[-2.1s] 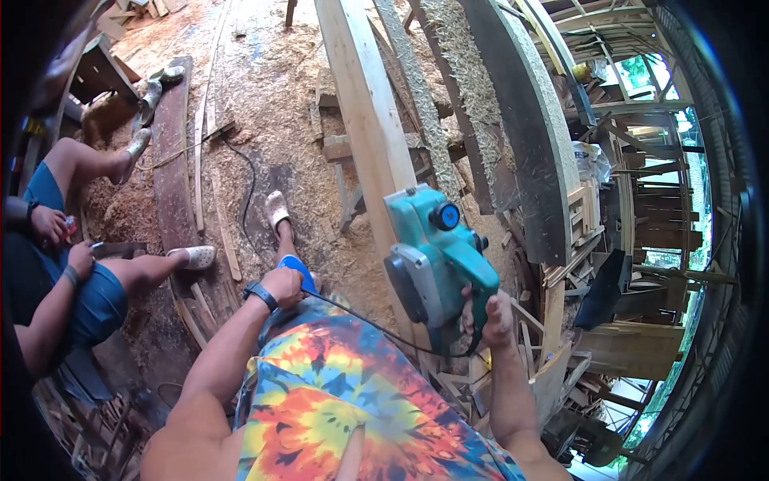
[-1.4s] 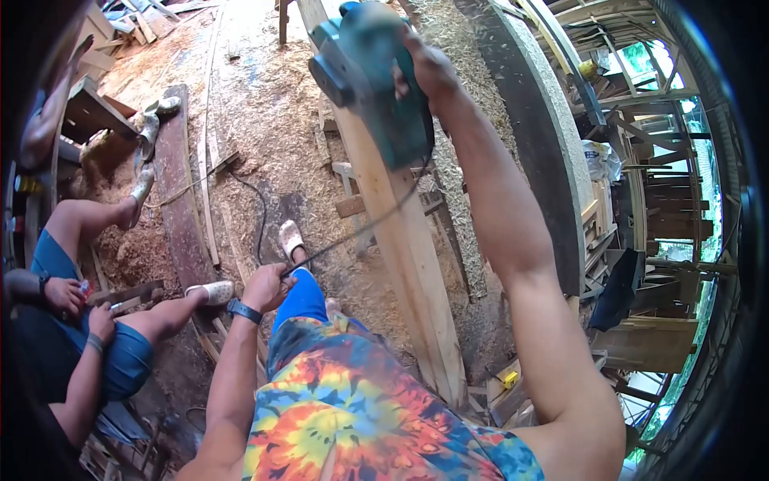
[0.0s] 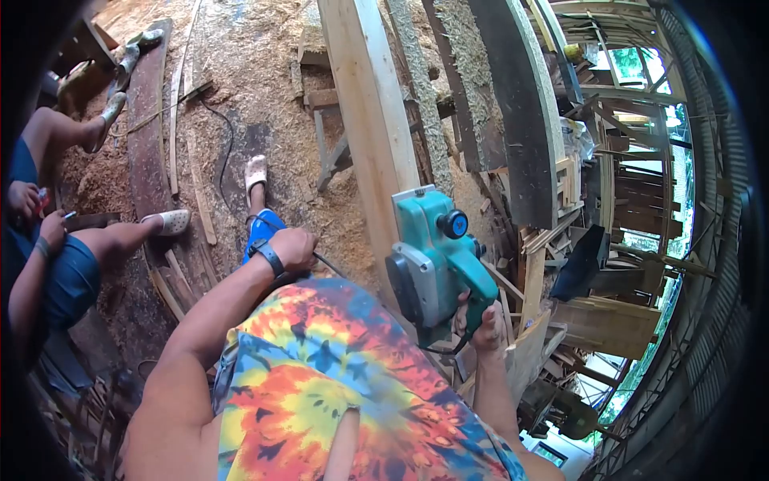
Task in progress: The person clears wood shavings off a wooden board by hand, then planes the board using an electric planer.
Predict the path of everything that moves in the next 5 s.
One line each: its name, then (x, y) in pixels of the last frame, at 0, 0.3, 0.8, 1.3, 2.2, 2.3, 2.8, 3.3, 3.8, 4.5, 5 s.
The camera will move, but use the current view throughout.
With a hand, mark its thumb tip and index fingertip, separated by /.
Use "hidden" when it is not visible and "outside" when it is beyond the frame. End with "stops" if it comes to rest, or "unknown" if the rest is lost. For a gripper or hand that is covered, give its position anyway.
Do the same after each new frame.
teal electric planer: (437, 262) (422, 174) outside outside (438, 285) (434, 268) (382, 46) (375, 8) (439, 258) (418, 141) outside
black power cord: (330, 267) (368, 263) (331, 105) (298, 80) (333, 287) (335, 283) (370, 207) (306, 111) (343, 289) (377, 259) (297, 96)
left hand: (311, 259)/(304, 252) (288, 224)/(284, 221) (257, 168)/(249, 163) (230, 140)/(222, 141) (309, 278)/(306, 271) (301, 269)/(298, 262) (283, 216)/(275, 212) (248, 182)/(237, 176) (299, 262)/(298, 252) (278, 216)/(279, 210) (251, 174)/(243, 171)
right hand: (498, 311)/(463, 296) (496, 191)/(455, 195) outside outside (492, 333)/(463, 316) (492, 310)/(460, 298) (433, 2)/(408, 29) outside (495, 300)/(460, 287) (487, 145)/(451, 159) outside

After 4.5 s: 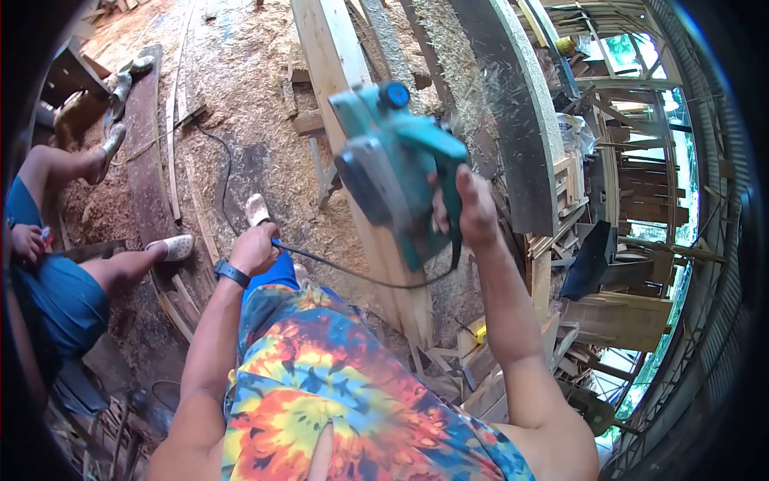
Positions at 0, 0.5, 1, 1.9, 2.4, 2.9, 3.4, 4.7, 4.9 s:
teal electric planer: (396, 168) (341, 16) (379, 120) (433, 303) (350, 50) outside (348, 16) outside outside
black power cord: (373, 281) (281, 124) (296, 183) (396, 356) (365, 213) (274, 38) (300, 191) (288, 97) (290, 49)
left hand: (272, 245)/(274, 239) (242, 207)/(235, 204) (228, 233)/(221, 234) (309, 317)/(309, 310) (269, 229)/(263, 225) (224, 140)/(218, 139) (210, 235)/(208, 232) (211, 86)/(208, 90) (210, 60)/(207, 65)
right hand: (467, 167)/(434, 183) outside (410, 20)/(380, 44) (498, 335)/(463, 320) (409, 10)/(384, 40) outside outside/(376, 17) outside unknown

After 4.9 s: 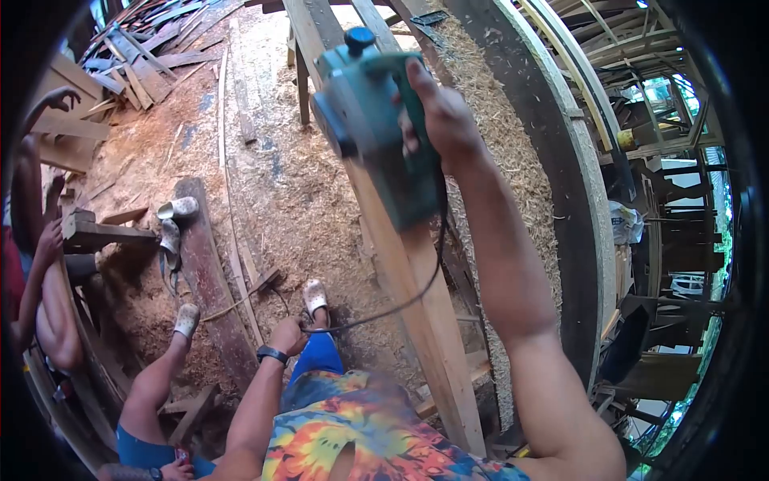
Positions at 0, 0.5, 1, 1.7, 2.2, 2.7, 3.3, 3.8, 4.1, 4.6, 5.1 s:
teal electric planer: (379, 123) (355, 80) (476, 399) (433, 277) (329, 19) (439, 289) (468, 379) (384, 136) (378, 98) (460, 387) (471, 414)
black power cord: (390, 311) (322, 236) (391, 400) (421, 364) (323, 184) (389, 339) (407, 388) (372, 258) (329, 209) (380, 388) (414, 412)
left hand: (307, 332)/(302, 329) (283, 333)/(275, 331) (328, 379)/(321, 374) (320, 356)/(311, 352) (298, 311)/(290, 307) (289, 345)/(278, 342) (330, 363)/(322, 357) (295, 337)/(290, 334) (293, 323)/(287, 323) (316, 374)/(309, 369) (342, 378)/(336, 374)
right hand: (416, 64)/(396, 101) (382, 18)/(366, 47) (519, 434)/(494, 414) (501, 262)/(464, 267) outside (507, 285)/(471, 285) (518, 412)/(490, 392) (422, 68)/(401, 97) (373, 2)/(360, 30) (511, 418)/(485, 400) (512, 454)/(491, 430)

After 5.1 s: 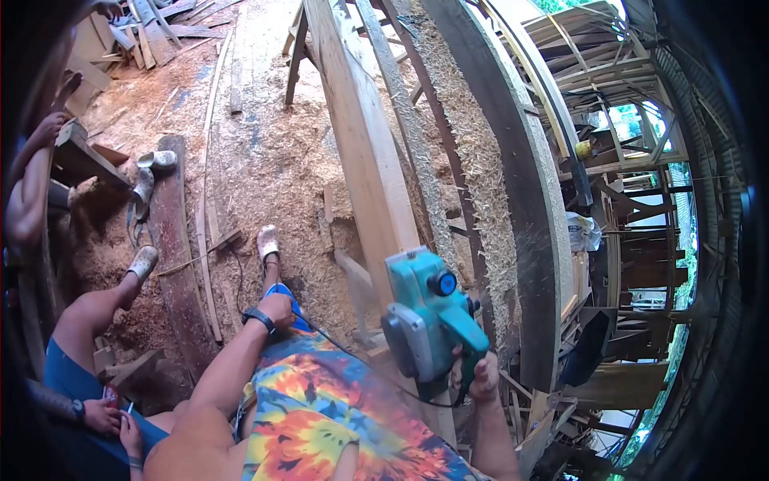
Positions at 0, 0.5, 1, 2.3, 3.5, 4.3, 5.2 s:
teal electric planer: (433, 319) (374, 93) (350, 14) (411, 195) (405, 189) (430, 277) (350, 31)
black power cord: (367, 364) (355, 255) (290, 139) (364, 337) (348, 298) (381, 357) (292, 118)
left hand: (292, 316)/(285, 314) (263, 277)/(255, 276) (248, 225)/(239, 226) (275, 300)/(268, 297) (257, 292)/(247, 291) (290, 316)/(280, 313) (251, 212)/(245, 210)
right hand: (487, 362)/(456, 350) (419, 56)/(397, 81) outside (470, 203)/(440, 218) (467, 173)/(433, 190) (493, 300)/(458, 301) outside/(353, 1)

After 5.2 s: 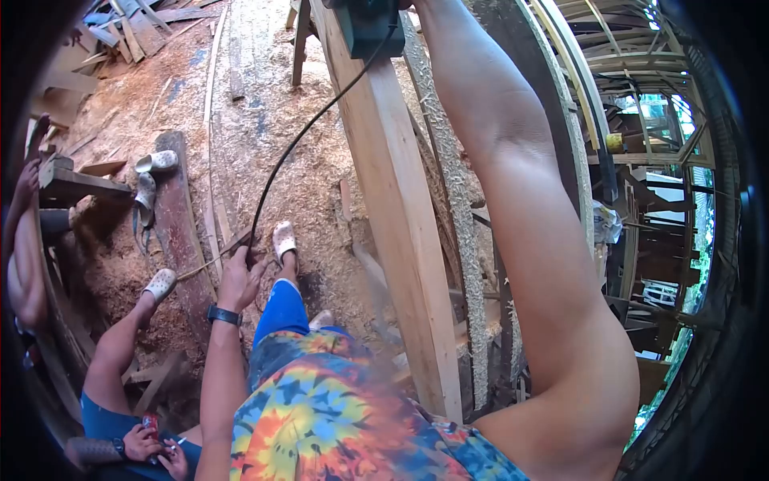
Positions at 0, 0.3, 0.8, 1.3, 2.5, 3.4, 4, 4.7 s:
teal electric planer: (368, 22) (401, 113) (462, 410) (459, 384) (460, 293) (464, 392) (395, 103) (460, 417)
black power cord: (298, 137) (331, 225) (402, 417) (399, 394) (339, 301) (379, 375) (315, 227) (357, 395)
left hand: (263, 260)/(256, 255) (252, 290)/(243, 292) (335, 373)/(333, 369) (320, 361)/(313, 358) (279, 343)/(270, 339) (313, 372)/(300, 367) (281, 351)/(273, 345) (327, 389)/(318, 385)
right hand: outside (456, 53)/(419, 81) (499, 448)/(475, 430) (507, 416)/(479, 396) (489, 281)/(465, 290) (491, 402)/(474, 400) (420, 31)/(389, 60) (498, 447)/(477, 426)

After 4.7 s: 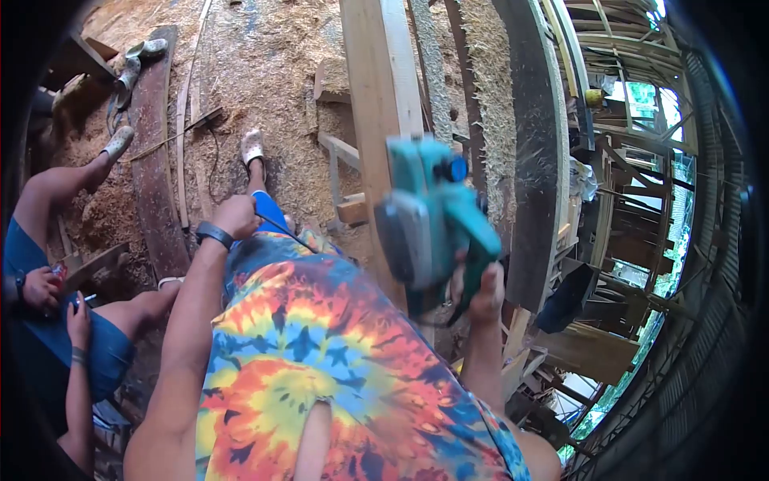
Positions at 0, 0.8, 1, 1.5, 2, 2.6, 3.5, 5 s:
teal electric planer: (433, 222) (418, 96) outside outside outside (422, 67) hidden outside
black power cord: (294, 238) (363, 237) (356, 186) outside (316, 134) (337, 183) outside (330, 110)
left hand: (259, 220)/(249, 216) (260, 192)/(253, 188) (249, 180)/(242, 177) (249, 89)/(240, 89) (210, 133)/(201, 136) (265, 131)/(256, 129) outside (235, 79)/(225, 80)
right hand: (498, 271)/(457, 255) (492, 102)/(450, 114) outside unknown

